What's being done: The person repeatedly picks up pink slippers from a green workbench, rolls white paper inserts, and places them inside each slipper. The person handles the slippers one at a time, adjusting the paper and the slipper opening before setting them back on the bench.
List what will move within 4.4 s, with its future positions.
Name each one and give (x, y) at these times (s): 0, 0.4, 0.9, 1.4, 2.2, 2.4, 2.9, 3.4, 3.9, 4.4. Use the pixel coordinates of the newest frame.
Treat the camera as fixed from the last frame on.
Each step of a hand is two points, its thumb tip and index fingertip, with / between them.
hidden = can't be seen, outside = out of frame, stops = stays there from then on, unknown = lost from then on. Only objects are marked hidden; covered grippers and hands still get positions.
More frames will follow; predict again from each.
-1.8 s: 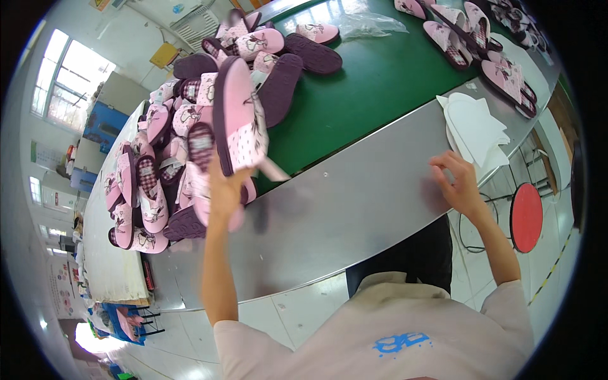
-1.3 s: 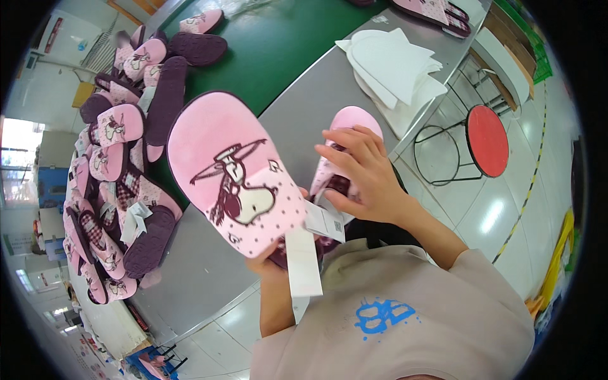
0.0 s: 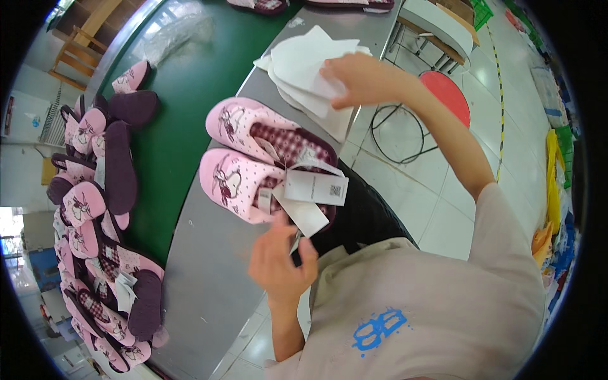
pink cartoon slipper: (261, 190) (261, 190) (261, 190) (259, 191) (260, 196) (260, 196) (260, 196) (250, 188) (270, 212) (275, 210)
white paper insert: (306, 65) (311, 59) (304, 63) (300, 52) (303, 234) (301, 271) (263, 293) (310, 210) (311, 205) (305, 200)
left hand: (301, 241)/(274, 214) (330, 228)/(317, 198) (309, 219)/(282, 200) (294, 191)/(286, 178) (280, 307)/(197, 224) (298, 307)/(225, 223) (231, 300)/(183, 256) (222, 172)/(218, 148) (269, 235)/(241, 192) (275, 232)/(248, 192)
right hand: (333, 100)/(330, 78) (329, 92)/(335, 82) (316, 97)/(325, 74) (323, 70)/(322, 66) (358, 200)/(341, 170) (338, 226)/(319, 228) (341, 279)/(330, 261) (331, 224)/(332, 211) (329, 211)/(318, 193) (314, 213)/(309, 194)

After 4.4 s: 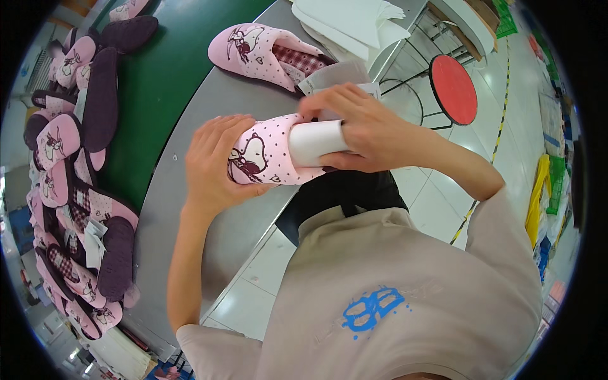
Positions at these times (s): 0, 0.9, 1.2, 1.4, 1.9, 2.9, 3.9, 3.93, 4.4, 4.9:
pink cartoon slipper: (280, 150) (283, 147) (290, 147) (289, 153) (285, 152) (282, 152) (259, 188) (267, 187) (273, 192) (294, 162)
pink cartoon slipper: (273, 58) (273, 58) (273, 58) (273, 58) (273, 58) (273, 58) (273, 58) (273, 58) (271, 111) (316, 75)
white paper insert: (316, 143) (281, 137) (280, 135) (277, 152) hidden hidden hidden hidden hidden hidden
left hand: (274, 177)/(252, 124) (229, 142)/(236, 123) (222, 137)/(228, 123) (220, 135)/(227, 122) (192, 154)/(184, 136) (243, 194)/(225, 147) (228, 175)/(223, 155) (231, 178)/(225, 156) (267, 196)/(248, 164) (278, 144)/(264, 85)
right hand: (325, 160)/(323, 137) (308, 149)/(318, 131) (298, 175)/(310, 140) (285, 187)/(285, 165) (297, 202)/(287, 183) (264, 217)/(237, 203) (291, 213)/(271, 174) (294, 197)/(276, 155) (319, 143)/(303, 119) (341, 12)/outside

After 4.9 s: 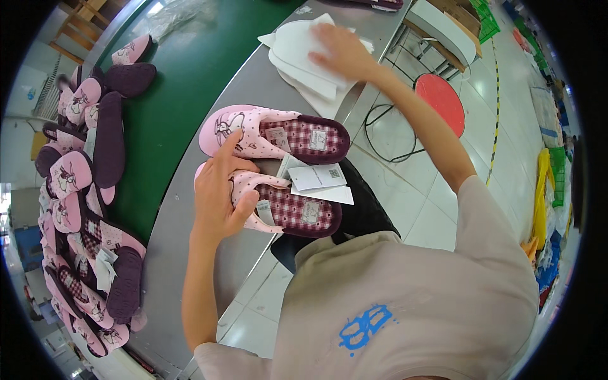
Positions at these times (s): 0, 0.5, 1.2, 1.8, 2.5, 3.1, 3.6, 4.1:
white paper insert: (306, 49) (296, 58) (329, 17) (348, 185) (341, 185) (337, 167) (329, 175) (321, 180)
white paper insert: hidden hidden (329, 21) (354, 187) (347, 186) (343, 169) (335, 176) (329, 181)
left hand: (256, 188)/(242, 138) (243, 171)/(242, 130) (284, 206)/(232, 187) (320, 254)/(234, 206) (346, 222)/(274, 157) (373, 219)/(299, 151) (378, 230)/(295, 154) (378, 240)/(286, 157)
right hand: (310, 54)/(311, 26) (303, 92)/(295, 46) (322, 43)/(331, 15) (340, 230)/(326, 155) (381, 257)/(336, 197) (379, 199)/(345, 154) (363, 220)/(338, 151) (358, 217)/(328, 169)

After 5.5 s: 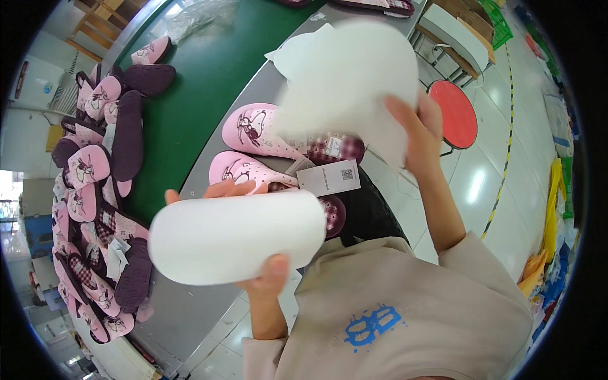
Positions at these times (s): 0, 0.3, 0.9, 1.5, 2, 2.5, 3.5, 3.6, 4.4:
pink cartoon slipper: (285, 136) (285, 136) (285, 136) (285, 136) (286, 132) (276, 131) (289, 131) (290, 130) (274, 129)
white paper insert: (237, 237) (218, 225) (374, 136) (352, 152) (310, 138) (290, 133) hidden hidden hidden
white paper insert: (350, 87) (326, 64) stops
left hand: (286, 255)/(171, 196) (244, 252)/(144, 199) (316, 155)/(299, 150) (298, 195)/(300, 188) (256, 112)/(261, 102) (243, 103)/(258, 105) (237, 102)/(237, 106) (236, 100)/(236, 106) (222, 148)/(223, 131)
right hand: (384, 104)/(372, 91) (363, 68)/(375, 49) (399, 149)/(395, 128) (373, 170)/(380, 161) (333, 160)/(341, 151) (293, 150)/(301, 137) (289, 169)/(285, 142) (286, 170)/(283, 146) (263, 186)/(249, 177)

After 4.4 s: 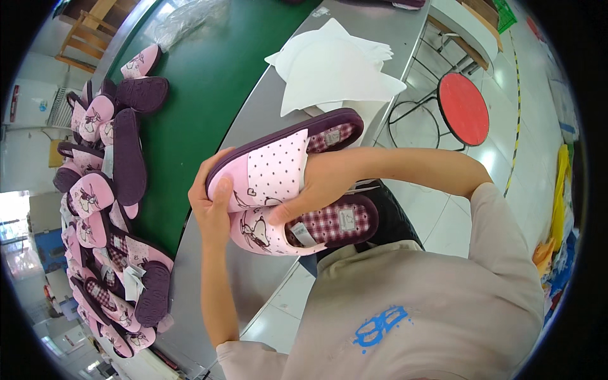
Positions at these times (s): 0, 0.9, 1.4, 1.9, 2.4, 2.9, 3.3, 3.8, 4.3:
pink cartoon slipper: (302, 226) (302, 226) (296, 224) (252, 216) (248, 198) (248, 194) (247, 194) (247, 190) (248, 188)
pink cartoon slipper: (282, 160) (268, 139) (276, 154) (290, 140) (285, 139) stops
left hand: (227, 178)/(226, 154) (204, 169)/(201, 154) (269, 261)/(227, 225) (292, 243)/(259, 220) (287, 209)/(248, 189) (263, 196)/(250, 188) (254, 193)/(251, 191) (263, 192)/(257, 191) (265, 193)/(264, 202)
right hand: (275, 219)/(259, 205) (293, 178)/(281, 155) (290, 194)/(296, 171) (293, 184)/(288, 165) (294, 174)/(287, 166) (286, 169)/(289, 167) (285, 165)/(297, 166) stops

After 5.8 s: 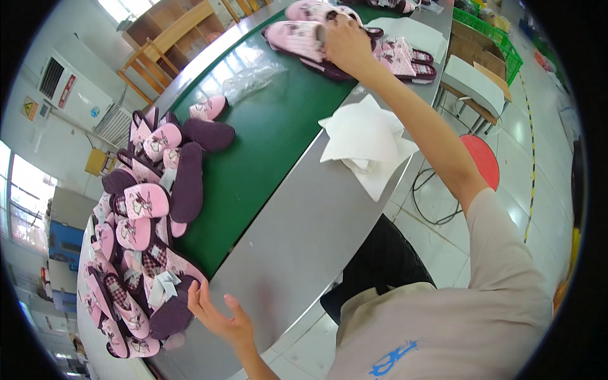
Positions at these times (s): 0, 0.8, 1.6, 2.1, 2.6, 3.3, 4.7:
pink cartoon slipper: (309, 41) (324, 66) stops
pink cartoon slipper: (323, 13) (356, 40) (356, 40) (356, 40) hidden hidden hidden
pink cartoon slipper: (188, 182) (191, 177) (250, 222) (303, 257) (317, 202) (344, 190) (341, 190)
pink cartoon slipper: hidden (178, 229) (253, 166) (285, 210) (300, 252) (300, 231) (293, 223)
white paper insert: (364, 133) (364, 133) (364, 133) (364, 133) (364, 133) (364, 133) (334, 131)
left hand: (226, 296)/(204, 282) (207, 186)/(178, 166) (246, 208)/(251, 208) (271, 222)/(288, 213) (280, 258)/(276, 242) (339, 273)/(329, 250) (341, 236)/(332, 237)
right hand: (326, 44)/(330, 33) (342, 222)/(334, 197) (339, 207)/(333, 170) (347, 224)/(347, 207) (378, 203)/(369, 202) (377, 207)/(371, 189) (348, 129)/(344, 116)

